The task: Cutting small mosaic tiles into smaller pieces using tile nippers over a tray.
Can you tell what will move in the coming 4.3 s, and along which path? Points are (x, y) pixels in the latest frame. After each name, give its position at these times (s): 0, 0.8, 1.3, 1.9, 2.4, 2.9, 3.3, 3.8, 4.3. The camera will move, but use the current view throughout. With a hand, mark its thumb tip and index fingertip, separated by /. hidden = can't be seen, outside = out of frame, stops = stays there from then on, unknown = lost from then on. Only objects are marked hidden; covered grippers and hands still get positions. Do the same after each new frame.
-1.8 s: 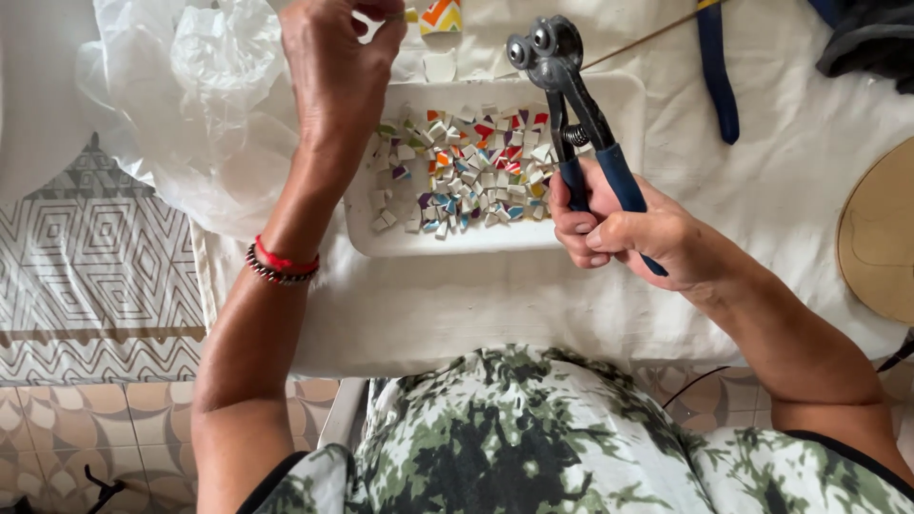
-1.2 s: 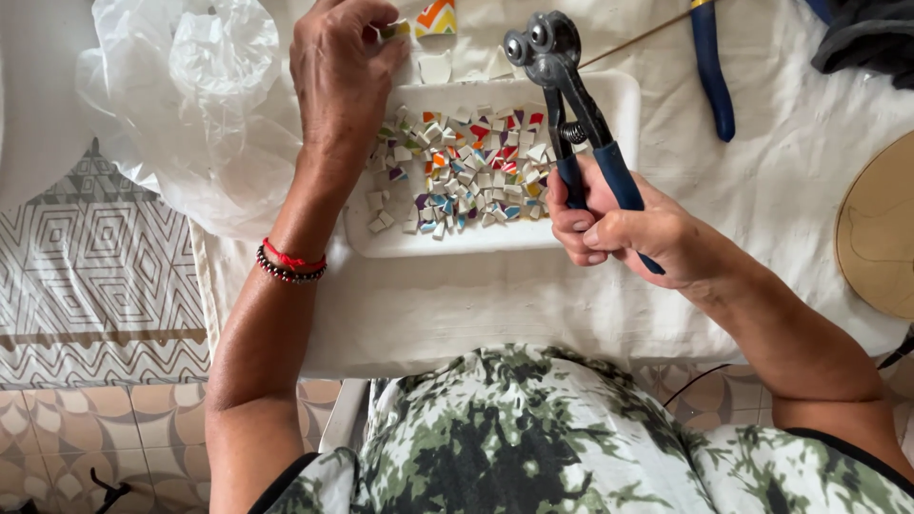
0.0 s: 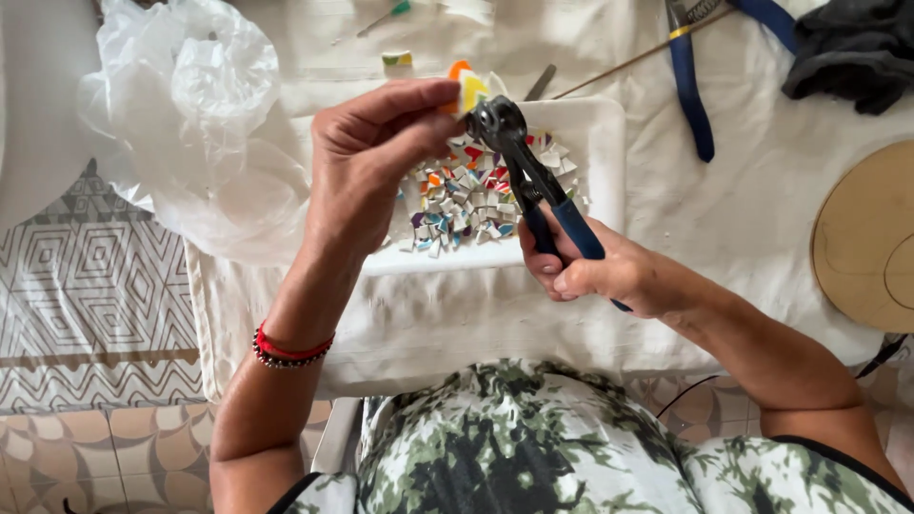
blue-handled wheeled tile nippers: (533, 178) (528, 187) (525, 183) (525, 185) (521, 186) stops
orange, white and yellow tile piece: (466, 89) (471, 109) (465, 109) (465, 112) (465, 114) (463, 116) (463, 117) (463, 114) (459, 106)
left hand: (452, 123)/(451, 89) (470, 145)/(464, 100) (469, 147)/(461, 100) (468, 152)/(460, 104) (470, 155)/(459, 107) (469, 149)/(459, 107) (468, 150)/(458, 107) (466, 149)/(458, 107) (452, 122)/(448, 99)
right hand: (565, 291)/(536, 260) (556, 293)/(525, 257) (551, 287)/(543, 269) (543, 285)/(533, 262) (547, 292)/(542, 270) (555, 294)/(544, 270) (547, 288)/(533, 265) (537, 282)/(533, 264) (555, 297)/(538, 272)

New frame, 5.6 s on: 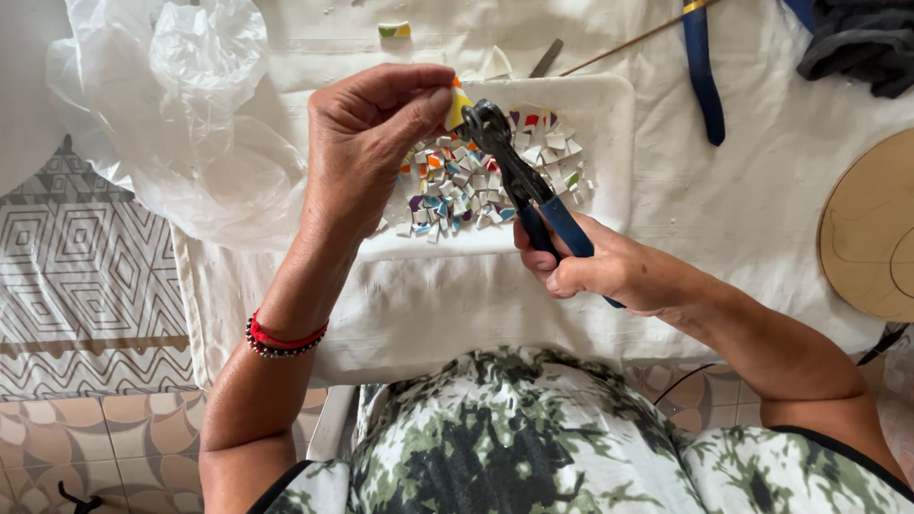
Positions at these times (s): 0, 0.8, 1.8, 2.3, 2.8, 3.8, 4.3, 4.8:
orange, white and yellow tile piece: (458, 106) (458, 108) (454, 113) (454, 121) (453, 123) (453, 126) stops

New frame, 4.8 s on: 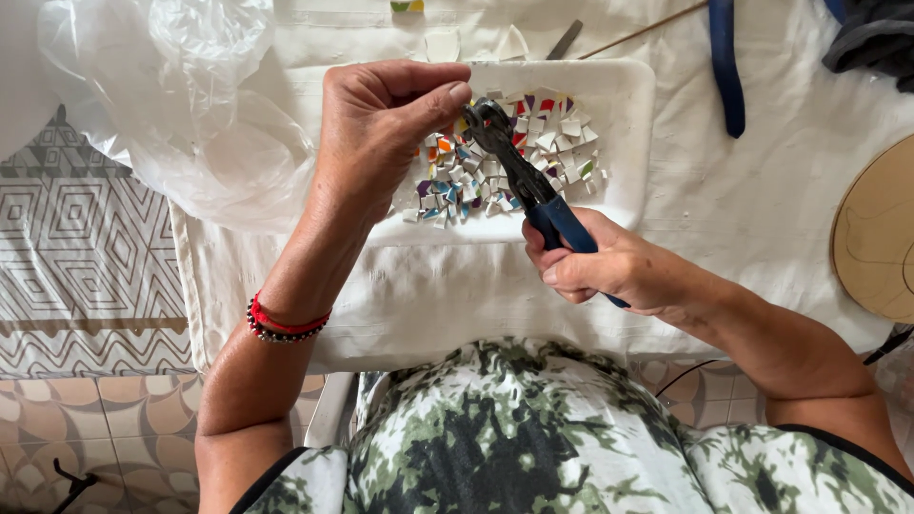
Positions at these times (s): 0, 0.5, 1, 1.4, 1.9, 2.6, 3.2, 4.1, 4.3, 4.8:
blue-handled wheeled tile nippers: (530, 174) (527, 175) (548, 152) (555, 150) (550, 159) (548, 160) (558, 156) (552, 160) stops
orange, white and yellow tile piece: (464, 114) (466, 107) (466, 71) (491, 62) (493, 84) (491, 89) (499, 85) (496, 90) (497, 92) (488, 80)
left hand: (471, 91)/(469, 73) (474, 98)/(473, 73) (457, 79)/(457, 54) (479, 78)/(481, 55) (483, 94)/(433, 21) (485, 100)/(439, 23) (507, 113)/(500, 59) (501, 116)/(498, 87) (502, 118)/(499, 89) (490, 100)/(487, 67)
right hand: (555, 281)/(540, 256) (554, 281)/(537, 260) (574, 264)/(553, 237) (575, 271)/(546, 242) (571, 282)/(547, 246) (562, 273)/(544, 253) (579, 280)/(556, 252) (567, 279)/(553, 254) (562, 282)/(559, 257) (576, 282)/(556, 253)

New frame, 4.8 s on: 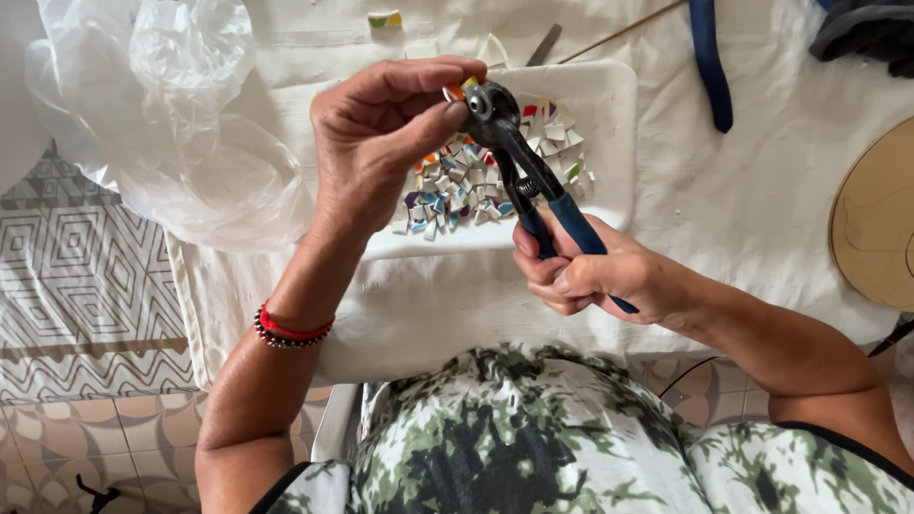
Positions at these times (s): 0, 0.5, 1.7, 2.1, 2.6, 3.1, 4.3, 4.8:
blue-handled wheeled tile nippers: (530, 167) (588, 128) (590, 121) (561, 138) (531, 161) (528, 164) stops
orange, white and yellow tile piece: (458, 91) (470, 131) (462, 117) (455, 78) (460, 84) (465, 92) (465, 99) (465, 105)
left hand: (462, 112)/(456, 79) (467, 139)/(475, 138) (456, 114)/(448, 120) (460, 107)/(442, 56) (474, 111)/(453, 73) (474, 112)/(461, 82) (479, 120)/(474, 80) (483, 125)/(479, 86)
right hand: (560, 288)/(541, 258) (582, 263)/(565, 229) (582, 251)/(567, 216) (574, 264)/(550, 230) (558, 286)/(531, 254) (554, 284)/(533, 254) (550, 281)/(531, 259) (532, 285)/(542, 266)

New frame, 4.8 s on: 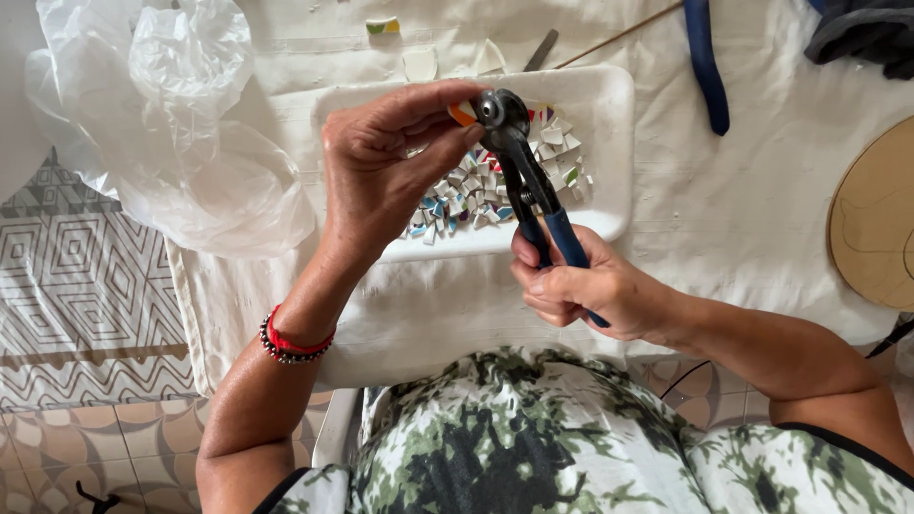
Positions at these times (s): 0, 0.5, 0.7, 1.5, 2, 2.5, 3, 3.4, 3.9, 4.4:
left hand: (481, 131)/(476, 92) (460, 120)/(468, 50) (461, 119)/(478, 66) (484, 127)/(479, 104) (472, 114)/(463, 106) (477, 114)/(465, 111) (473, 114)/(463, 113) (481, 142)/(471, 92) (481, 141)/(471, 104) (478, 143)/(469, 104)
right hand: (531, 289)/(540, 270) (549, 300)/(531, 270) (550, 300)/(526, 272) (552, 303)/(517, 270) (551, 299)/(512, 262) (550, 299)/(516, 260) (544, 287)/(525, 264) (549, 299)/(533, 271) (538, 296)/(532, 272) (541, 298)/(534, 274)

